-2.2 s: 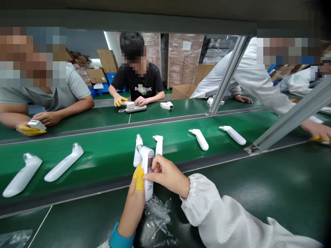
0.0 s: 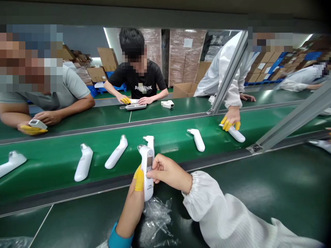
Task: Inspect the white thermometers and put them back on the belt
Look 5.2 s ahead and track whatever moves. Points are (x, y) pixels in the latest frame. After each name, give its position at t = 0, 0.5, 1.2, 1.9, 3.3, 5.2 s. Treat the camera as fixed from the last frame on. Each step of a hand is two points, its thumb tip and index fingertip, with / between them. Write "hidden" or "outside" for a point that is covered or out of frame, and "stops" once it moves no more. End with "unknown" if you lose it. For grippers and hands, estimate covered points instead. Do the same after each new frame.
white ear thermometer: (147, 172) (146, 173) (142, 151) (241, 133) stops
white ear thermometer: (116, 152) (116, 152) (134, 147) (150, 142) (148, 171) (177, 136)
left hand: (145, 172)/(146, 163) (142, 171)/(143, 163) (148, 153)/(145, 146) (152, 146)/(151, 144) (142, 168)/(144, 161) (178, 135)/(176, 135)
right hand: (145, 177)/(155, 169) (142, 177)/(155, 169) (167, 190)/(166, 191) (160, 196)/(159, 199) (151, 172)/(157, 170) (154, 218)/(152, 217)

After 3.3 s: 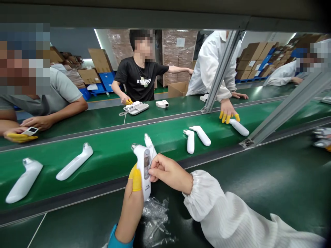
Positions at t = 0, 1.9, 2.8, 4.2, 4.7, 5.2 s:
white ear thermometer: (144, 172) (172, 135) (201, 137) stops
white ear thermometer: (150, 145) (150, 145) (144, 176) (148, 170) (191, 132) (250, 125)
white ear thermometer: (75, 163) (75, 163) (75, 163) (75, 163) (75, 163) (181, 129)
left hand: (137, 170)/(140, 162) (173, 135)/(172, 135) (142, 174)/(142, 164) (144, 171)/(142, 164) (190, 142)/(185, 136) (178, 137)/(175, 136)
right hand: (146, 174)/(152, 171) (152, 219)/(151, 218) (142, 180)/(151, 173) (157, 170)/(156, 172) unknown

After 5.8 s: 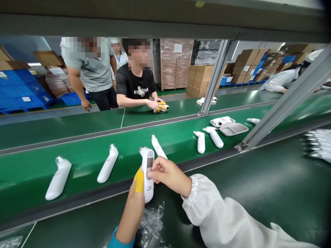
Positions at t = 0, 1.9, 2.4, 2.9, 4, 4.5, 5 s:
white ear thermometer: (147, 174) (186, 141) stops
white ear thermometer: (158, 147) (190, 137) (162, 155) (152, 173) (147, 171) (137, 144) (146, 147)
white ear thermometer: (108, 164) (108, 164) (108, 164) (108, 164) (108, 164) (108, 164) (203, 136)
white ear thermometer: (58, 178) (58, 178) (58, 178) (58, 178) (58, 178) (58, 178) (175, 141)
left hand: (145, 172)/(148, 167) (201, 144)/(194, 141) (162, 156)/(156, 146) (146, 174)/(146, 164) (140, 175)/(138, 164) (138, 147)/(135, 144) (181, 152)/(176, 145)

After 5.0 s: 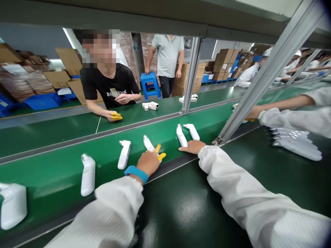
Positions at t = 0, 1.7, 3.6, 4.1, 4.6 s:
white ear thermometer: (182, 136) outside stops
white ear thermometer: (88, 175) (130, 158) hidden (91, 167) (113, 167)
white ear thermometer: (13, 205) (13, 205) (13, 205) (13, 205) (146, 145)
left hand: (161, 155)/(157, 148) (139, 153)/(132, 152) unknown
right hand: (179, 149)/(188, 149) outside (127, 191)/(125, 193) (121, 244)/(130, 236) (128, 226)/(132, 229)

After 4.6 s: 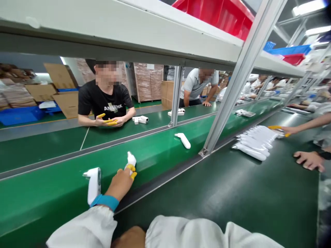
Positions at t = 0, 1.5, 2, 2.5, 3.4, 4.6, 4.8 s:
white ear thermometer: (131, 162) (60, 233) (50, 231) (78, 200) (150, 164) stops
white ear thermometer: outside outside outside outside (54, 226) (47, 201) (81, 189)
left hand: (133, 174)/(134, 172) (79, 224)/(89, 204) (68, 225)/(75, 205) (80, 192)/(63, 193) (83, 212)/(94, 193) (81, 190)/(82, 183) (100, 185)/(93, 183)
right hand: outside (78, 225)/(96, 213) (111, 201)/(110, 206) outside (80, 218)/(97, 208) outside outside

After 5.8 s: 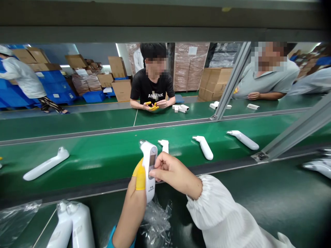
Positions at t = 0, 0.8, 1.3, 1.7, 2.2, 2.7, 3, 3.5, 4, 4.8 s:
white ear thermometer: (82, 225) (82, 225) (82, 225) (82, 225) (82, 225) (82, 225) (82, 225) (82, 225) (82, 225) (119, 197)
white ear thermometer: (149, 171) (143, 166) (133, 155) (180, 148) stops
white ear thermometer: (47, 164) (47, 164) (47, 164) (85, 166) (152, 171) (165, 168) (160, 168) (148, 160) (139, 152) (154, 152)
left hand: (146, 168)/(147, 158) (144, 169)/(142, 157) (137, 152)/(131, 151) unknown
right hand: (148, 174)/(157, 169) (158, 172)/(158, 175) (157, 210)/(157, 209) (156, 202)/(158, 206) (152, 172)/(156, 170) (151, 173)/(160, 171) (152, 173)/(160, 169) (169, 170)/(166, 173) (160, 219)/(159, 221) (149, 190)/(147, 193)

